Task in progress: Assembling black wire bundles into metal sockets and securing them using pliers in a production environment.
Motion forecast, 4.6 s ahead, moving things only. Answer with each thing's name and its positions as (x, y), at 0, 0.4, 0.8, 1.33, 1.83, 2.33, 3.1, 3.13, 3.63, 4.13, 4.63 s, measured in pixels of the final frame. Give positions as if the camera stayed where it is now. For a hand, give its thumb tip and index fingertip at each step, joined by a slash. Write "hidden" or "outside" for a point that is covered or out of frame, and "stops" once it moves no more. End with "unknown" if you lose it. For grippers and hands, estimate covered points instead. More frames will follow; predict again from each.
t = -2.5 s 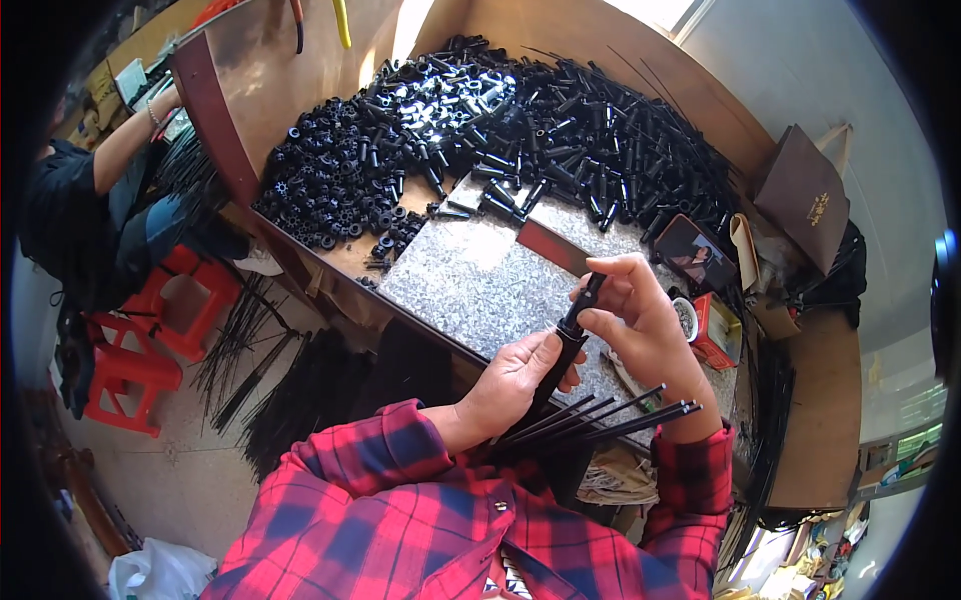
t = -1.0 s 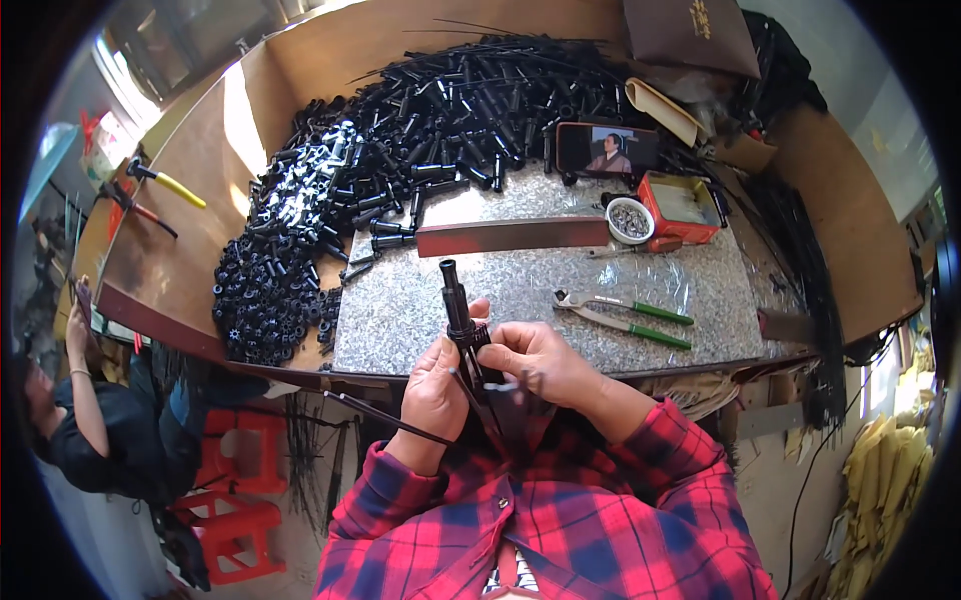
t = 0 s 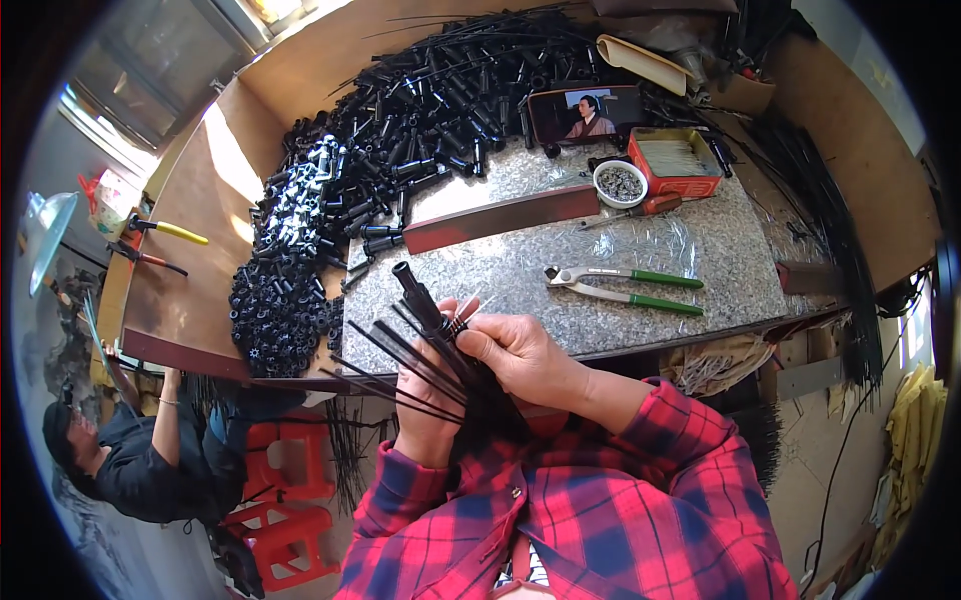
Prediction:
bundle of black wire ribs: (458, 382) (456, 380) (452, 381) (451, 366) (385, 356) (342, 354) (327, 374) (327, 372) (323, 373) (313, 351) (310, 361)
long black tubular socket: (423, 304) (422, 305) (421, 304) (417, 307) (373, 295) (349, 321) (330, 337) (330, 336) (331, 345) (321, 347) (321, 359)
left hand: (426, 335)/(449, 303) (427, 332)/(452, 301) (416, 339)/(446, 298) (430, 345)/(465, 299) (348, 342)/(364, 312) (370, 351)/(356, 332) (347, 365)/(344, 343) (349, 364)/(346, 344) (344, 373)/(349, 344) (360, 352)/(324, 339) (353, 359)/(336, 353)
right hand: (460, 336)/(462, 354) (458, 338)/(462, 359) (458, 348)/(465, 361) (458, 350)/(472, 360) (405, 342)/(414, 340) (385, 362)/(395, 359) (378, 370)/(394, 370) (377, 370)/(394, 370) (372, 372)/(395, 375) (363, 362)/(379, 360) (367, 372)/(377, 370)

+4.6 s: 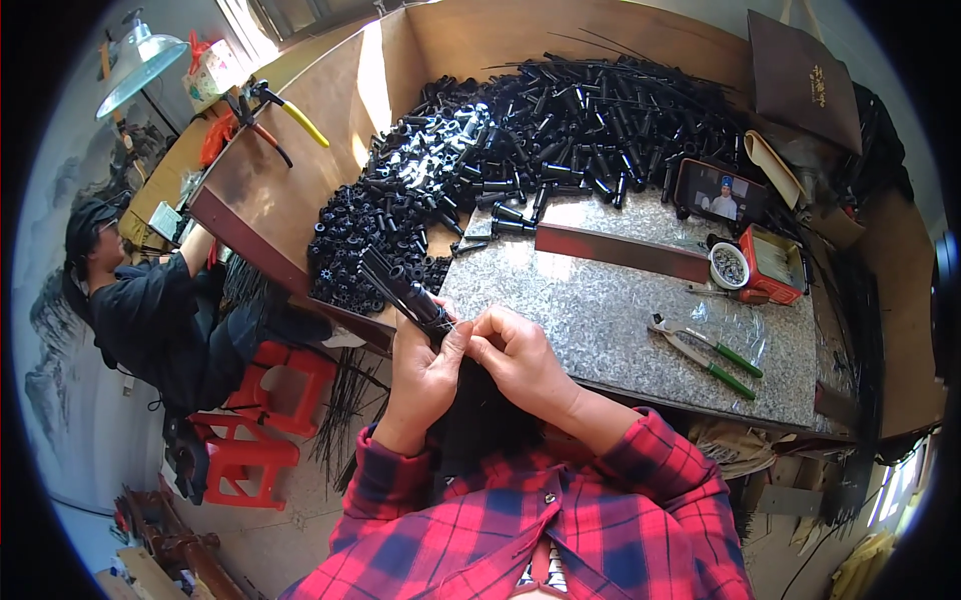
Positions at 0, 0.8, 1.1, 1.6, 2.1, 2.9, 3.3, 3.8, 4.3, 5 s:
bundle of black wire ribs: (414, 306) (421, 324) (406, 335) (423, 328) (443, 338) (473, 341) (496, 357) (516, 347) (524, 336) (521, 343)
long black tubular socket: (428, 309) (432, 321) (432, 329) (448, 333) (462, 336) (491, 345) (514, 362) (533, 353) (541, 343) (537, 351)
green-handled pliers: (703, 351) (703, 351) (703, 351) (696, 352) (686, 330) (606, 349) (598, 427) (603, 430) (614, 422) (615, 402)
left hand: (465, 323)/(449, 310) (475, 331)/(459, 325) (483, 341)/(467, 337) (498, 337)/(480, 334) (513, 352)/(499, 345) (550, 387)/(512, 329) (535, 420)/(550, 364) (558, 417)/(555, 372) (569, 401)/(556, 361) (571, 423)/(556, 341)
right hand: (468, 340)/(478, 342) (470, 345)/(478, 335) (562, 363)/(571, 344) (701, 374)/(717, 361) (691, 370)/(715, 371) (639, 358)/(648, 343) (610, 468)/(603, 451) (619, 466)/(616, 459) (628, 435)/(623, 454) (630, 431)/(622, 397)

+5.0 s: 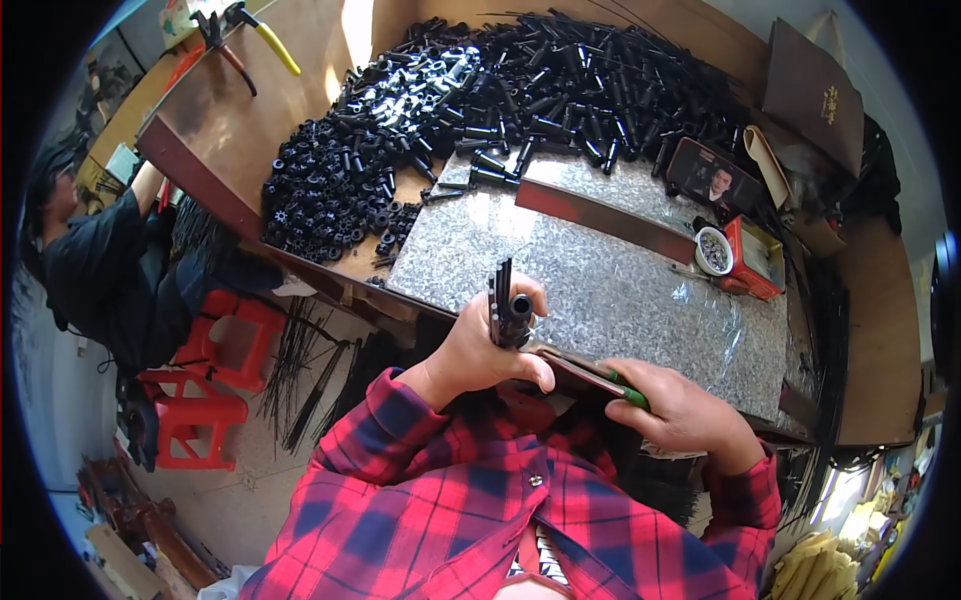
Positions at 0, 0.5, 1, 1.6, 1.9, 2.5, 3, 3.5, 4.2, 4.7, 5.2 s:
bundle of black wire ribs: (499, 307) (466, 313) (486, 317) (492, 320) (449, 290) (465, 295) (440, 326) (455, 352) (494, 316) (514, 338) (497, 322)
long black tubular socket: (517, 318) (488, 322) (504, 330) (510, 332) (474, 304) (487, 314) (473, 332) (492, 357) (516, 326) (534, 347) (520, 335)
green-handled pliers: (593, 379) (576, 384) (603, 381) (592, 389) (622, 359) (620, 343) (599, 372) (595, 418) (599, 383) (611, 384) (587, 391)
left hand: (551, 401)/(536, 309) (530, 391)/(511, 303) (531, 410)/(518, 314) (535, 369)/(518, 324) (480, 351)/(505, 321) (541, 373)/(503, 331) (515, 388)/(501, 323) (529, 414)/(542, 352) (525, 401)/(550, 335) (559, 407)/(561, 353) (551, 403)/(548, 345)
right hand: (609, 411)/(600, 374) (576, 417)/(595, 413) (625, 388)/(656, 381) (611, 419)/(635, 392) (636, 399)/(672, 378) (661, 342)/(686, 344) (634, 392)/(661, 385) (611, 479)/(617, 428) (631, 417)/(635, 382) (638, 406)/(630, 345) (577, 417)/(588, 400)

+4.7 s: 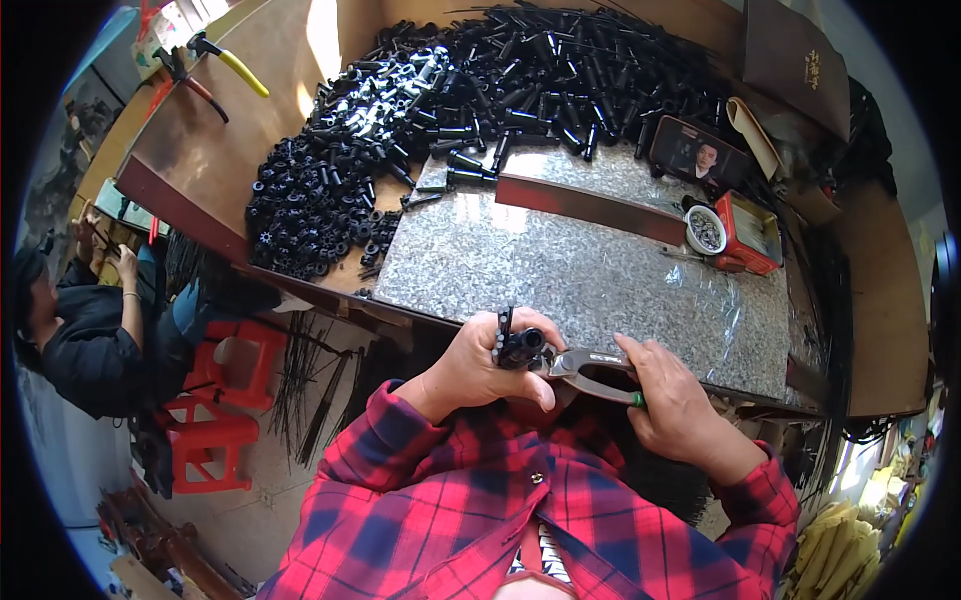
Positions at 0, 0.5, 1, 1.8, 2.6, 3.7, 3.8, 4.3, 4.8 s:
bundle of black wire ribs: (505, 339) (485, 324) (455, 316) (428, 321) (513, 355) (517, 355) (518, 355) (515, 355) (387, 325)
long black tubular socket: (526, 346) (510, 336) (476, 325) (462, 341) (537, 357) (539, 356) (540, 355) (536, 357) (416, 335)
green-handled pliers: (608, 378) (586, 386) (663, 298) (678, 210) (618, 342) (617, 362) (616, 361) (604, 372) (548, 373)
left hand: (555, 406)/(553, 351) (546, 403)/(540, 343) (528, 376)/(515, 310) (509, 376)/(503, 310) (571, 406)/(555, 327) (571, 406)/(555, 327) (571, 407)/(555, 327) (569, 414)/(556, 327) (449, 395)/(486, 304)
right hand: (639, 397)/(625, 336) (577, 413)/(588, 395) (679, 319)/(682, 307) (698, 232)/(700, 229) (563, 372)/(564, 365) (555, 378)/(550, 359) (556, 377)/(551, 359) (548, 388)/(552, 365) (576, 397)/(562, 339)

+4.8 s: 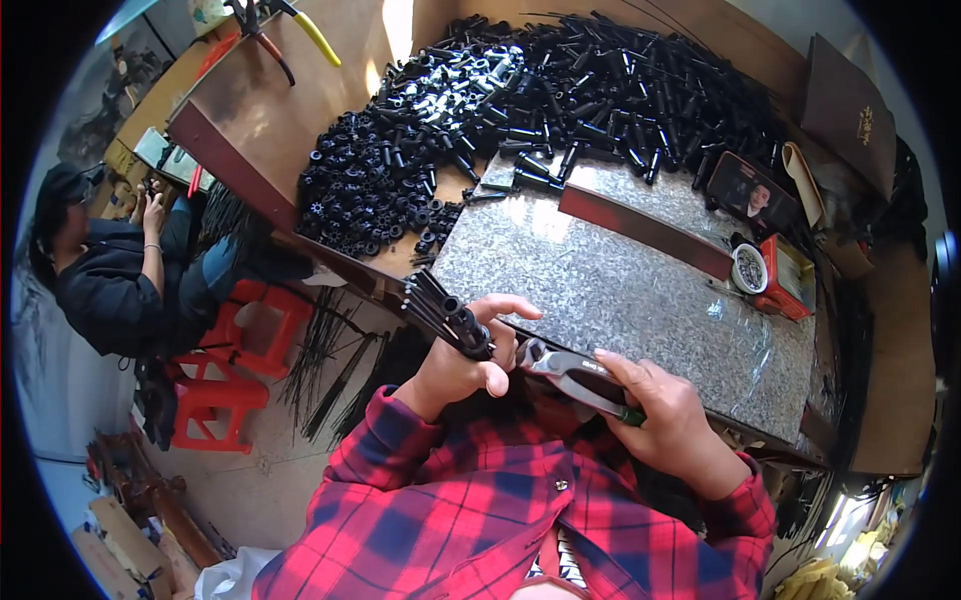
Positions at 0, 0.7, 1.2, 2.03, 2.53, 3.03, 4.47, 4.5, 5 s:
bundle of black wire ribs: (438, 315) (477, 326) (483, 325) (476, 326) (431, 314) (442, 330) (699, 368) (661, 376) (589, 376)
long black tubular socket: (467, 328) (503, 339) (509, 335) (503, 346) (468, 338) (481, 350) hidden hidden hidden
green-handled pliers: (589, 384) (605, 378) (607, 380) (598, 387) (590, 387) (584, 384) (694, 341) stops
left hand: (496, 394)/(537, 307) (541, 419)/(561, 349) (552, 404)/(551, 332) (561, 384)/(564, 335) (512, 411)/(537, 317) (539, 393)/(547, 341) (623, 423)/(638, 379) (626, 405)/(639, 349) (620, 307)/(619, 282)
right hand: (610, 410)/(608, 352) (640, 397)/(619, 343) (635, 398)/(618, 343) (629, 414)/(610, 359) (631, 409)/(603, 356) (622, 402)/(594, 353) (623, 410)/(637, 406) (608, 407)/(625, 403) (555, 423)/(572, 405)

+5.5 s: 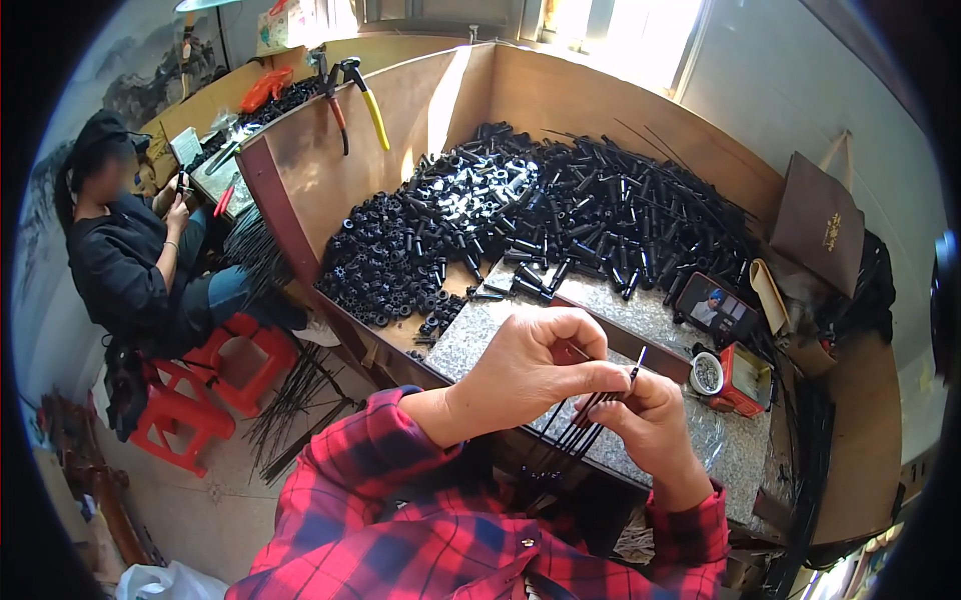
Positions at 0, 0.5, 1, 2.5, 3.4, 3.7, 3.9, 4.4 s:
bundle of black wire ribs: (568, 435) (573, 416) (583, 412) (587, 431) (587, 434) (585, 432) (585, 426) (593, 430)
small black notched ring: hidden hidden hidden (591, 312) (604, 331) (602, 333) (600, 335) (604, 351)
left hand: (615, 373)/(606, 363) (542, 297)/(548, 276) (383, 229)/(381, 224) (584, 324)/(598, 293) (592, 349)/(612, 319) (590, 342)/(609, 319) (586, 342)/(605, 320) (586, 355)/(609, 337)
right hand: (587, 411)/(588, 404) (583, 381)/(585, 379) (578, 371)/(592, 376) (597, 369)/(599, 370) (592, 372)/(589, 364) (591, 367)/(582, 364) (592, 367)/(579, 363) (594, 372)/(579, 383)

